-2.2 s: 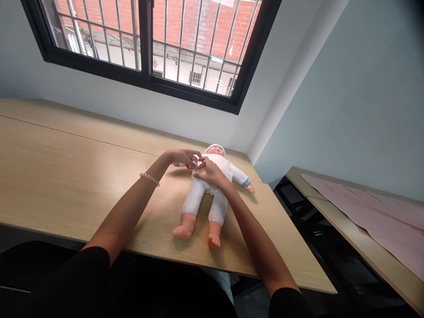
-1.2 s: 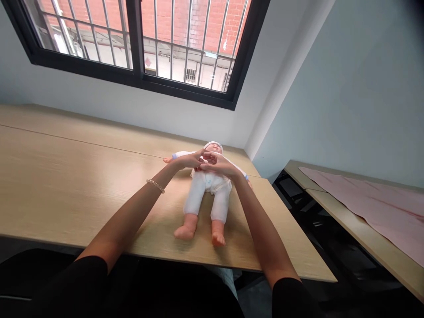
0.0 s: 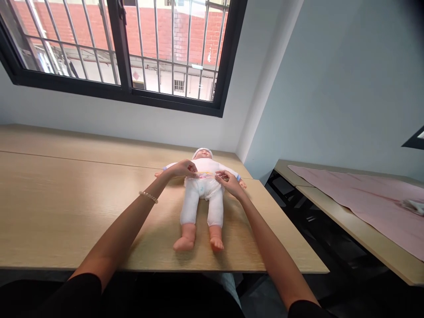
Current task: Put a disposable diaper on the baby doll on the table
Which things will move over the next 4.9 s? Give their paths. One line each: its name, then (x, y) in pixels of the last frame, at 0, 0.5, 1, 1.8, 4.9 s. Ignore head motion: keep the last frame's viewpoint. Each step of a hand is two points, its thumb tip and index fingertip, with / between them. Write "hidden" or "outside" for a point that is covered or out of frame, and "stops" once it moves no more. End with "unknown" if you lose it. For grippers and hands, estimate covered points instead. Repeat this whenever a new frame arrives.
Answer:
left hand: (200, 178)/(194, 176) (204, 179)/(197, 178) (203, 180)/(197, 179) (210, 180)/(199, 178) (167, 186)/(167, 181)
right hand: (215, 176)/(216, 174) (216, 175)/(218, 179) (215, 173)/(221, 182) (214, 172)/(221, 182) (235, 189)/(237, 185)

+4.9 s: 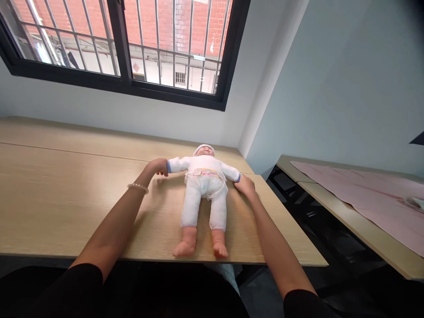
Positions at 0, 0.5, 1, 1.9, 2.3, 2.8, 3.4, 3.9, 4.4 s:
left hand: (168, 179)/(168, 175) (176, 175)/(177, 167) (169, 173)/(165, 169) (171, 174)/(167, 169) (172, 174)/(169, 170) (177, 174)/(176, 170) (173, 170)/(171, 166) stops
right hand: (236, 184)/(237, 180) (227, 181)/(233, 174) (239, 182)/(241, 178) (237, 184)/(234, 172) (233, 181)/(232, 170) (228, 177)/(227, 166) (234, 180)/(236, 176) stops

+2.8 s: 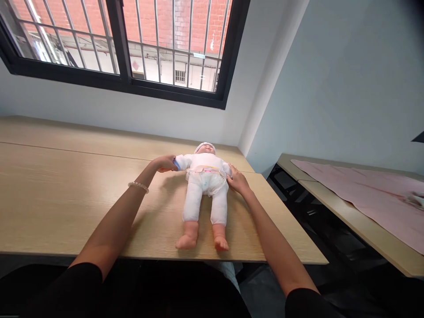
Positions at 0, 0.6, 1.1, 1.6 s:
right hand: (228, 176)/(228, 164) (235, 178)/(236, 174) stops

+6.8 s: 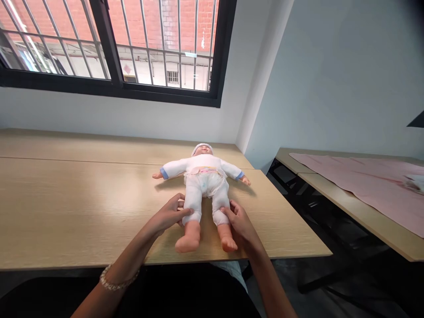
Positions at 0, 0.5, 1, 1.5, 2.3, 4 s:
right hand: (220, 206)/(219, 205) (221, 207)/(221, 205) (220, 208)/(214, 208) (218, 208)/(213, 209) (224, 198)/(216, 205) (222, 165)/(217, 166)

